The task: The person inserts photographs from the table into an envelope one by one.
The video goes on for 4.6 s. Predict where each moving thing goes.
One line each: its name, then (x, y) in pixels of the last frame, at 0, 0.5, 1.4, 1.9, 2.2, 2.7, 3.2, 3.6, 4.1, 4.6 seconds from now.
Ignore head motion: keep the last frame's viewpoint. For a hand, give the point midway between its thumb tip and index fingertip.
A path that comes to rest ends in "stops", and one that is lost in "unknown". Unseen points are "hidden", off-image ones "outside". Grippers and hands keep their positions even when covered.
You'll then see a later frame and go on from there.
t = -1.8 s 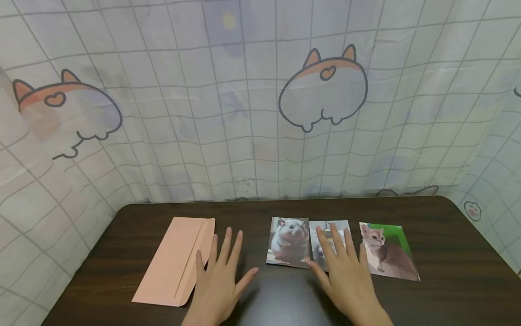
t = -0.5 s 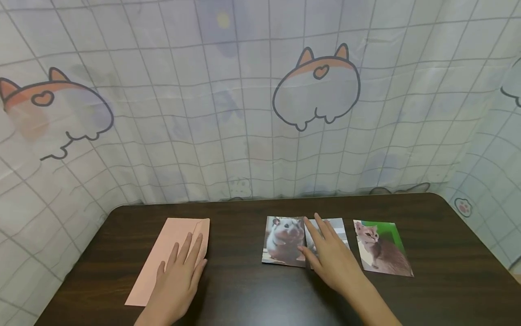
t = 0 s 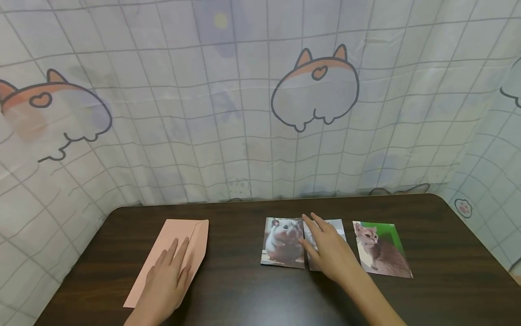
left hand: (192, 247) (187, 247) (182, 248) (183, 250) (184, 251) (183, 249) (181, 248) (178, 248) (175, 247) (171, 247)
right hand: (300, 225) (300, 222) (299, 217) stops

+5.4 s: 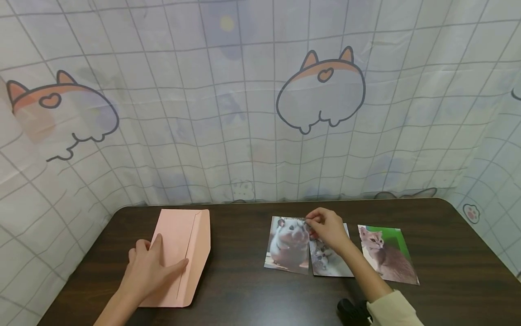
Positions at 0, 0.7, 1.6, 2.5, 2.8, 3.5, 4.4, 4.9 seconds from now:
pink envelope: (175, 257) (181, 251) (190, 245) (204, 239) (209, 239) (223, 236) (234, 235) (239, 234)
left hand: (177, 244) (181, 237) (188, 233) (201, 230) (205, 229) (216, 226) (228, 224) (233, 224)

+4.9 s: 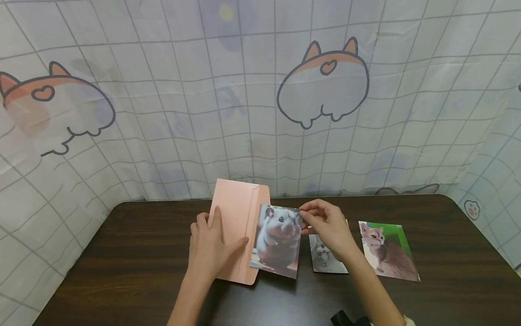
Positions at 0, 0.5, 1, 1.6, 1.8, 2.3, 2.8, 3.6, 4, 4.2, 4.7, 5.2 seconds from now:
pink envelope: (239, 231) (245, 229) (249, 227) (253, 230) (253, 230) (257, 230) (258, 230) (260, 230) (263, 230) (266, 230) stops
hamster photo: (278, 241) (278, 239) (279, 238) (282, 238) (283, 239) (287, 237) stops
left hand: (232, 220) (237, 218) (241, 217) (245, 220) (245, 219) (249, 220) (250, 220) (252, 220) (254, 220) (256, 221) stops
right hand: (298, 210) (299, 210) (301, 210) (302, 208) (303, 208) (307, 208) (307, 205) (309, 204) (308, 205) (308, 205) (306, 205) (303, 207)

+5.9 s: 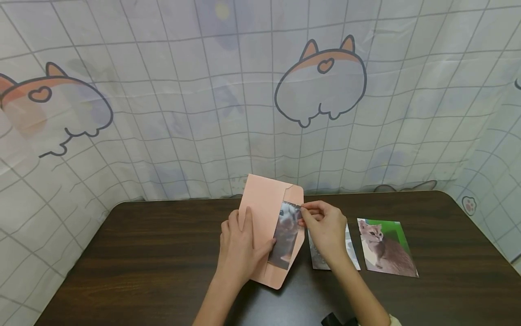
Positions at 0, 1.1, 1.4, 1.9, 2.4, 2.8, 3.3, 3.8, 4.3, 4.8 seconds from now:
pink envelope: (269, 231) (277, 233) (280, 234) (281, 233) (280, 235) (277, 235) (275, 237) (266, 238) (262, 236) (261, 235)
hamster photo: (286, 235) (286, 238) (287, 239) (288, 240) (287, 239) (285, 240) (283, 240) (274, 241) (271, 239) (270, 238)
right hand: (299, 207) (295, 209) (295, 209) (295, 208) (295, 207) (295, 206) (299, 203) (303, 200) (306, 199) (315, 198)

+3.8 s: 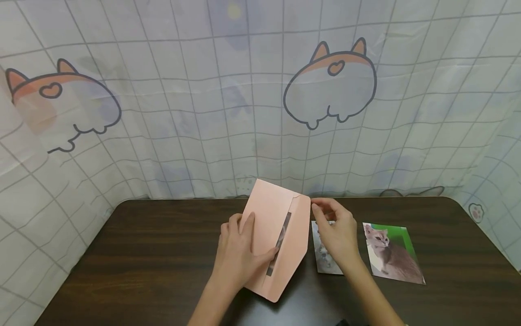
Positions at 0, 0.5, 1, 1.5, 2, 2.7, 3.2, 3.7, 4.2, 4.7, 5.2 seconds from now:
right hand: (309, 202) (312, 201) (321, 200) (331, 200) (337, 202) (341, 207) (342, 210) (344, 213) (344, 217) stops

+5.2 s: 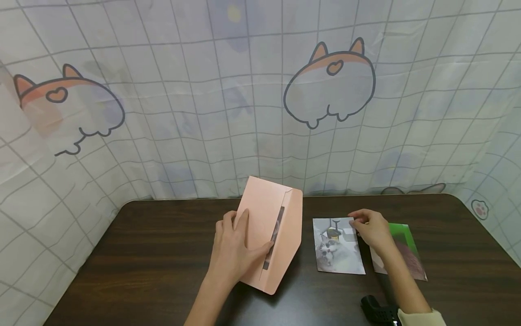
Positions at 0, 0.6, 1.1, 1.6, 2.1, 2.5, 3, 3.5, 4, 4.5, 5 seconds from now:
pink envelope: (265, 235) (264, 234) (264, 233) (262, 232) (258, 231) (256, 230) (252, 229) stops
hamster photo: (274, 237) (273, 237) (273, 236) (271, 236) (267, 234) (266, 233) (263, 231) stops
grey and white cat photo: (338, 245) (332, 243) (328, 241) (326, 239) (324, 238) (322, 236) (319, 235) (318, 235) (316, 236) (313, 237) (310, 240)
left hand: (257, 224) (257, 223) (256, 223) (255, 223) (251, 221) (249, 220) stops
right hand: (346, 217) (343, 215) (341, 212) (340, 211) (338, 210) (338, 209) (337, 207) (336, 206) (335, 206) (333, 207) (328, 208)

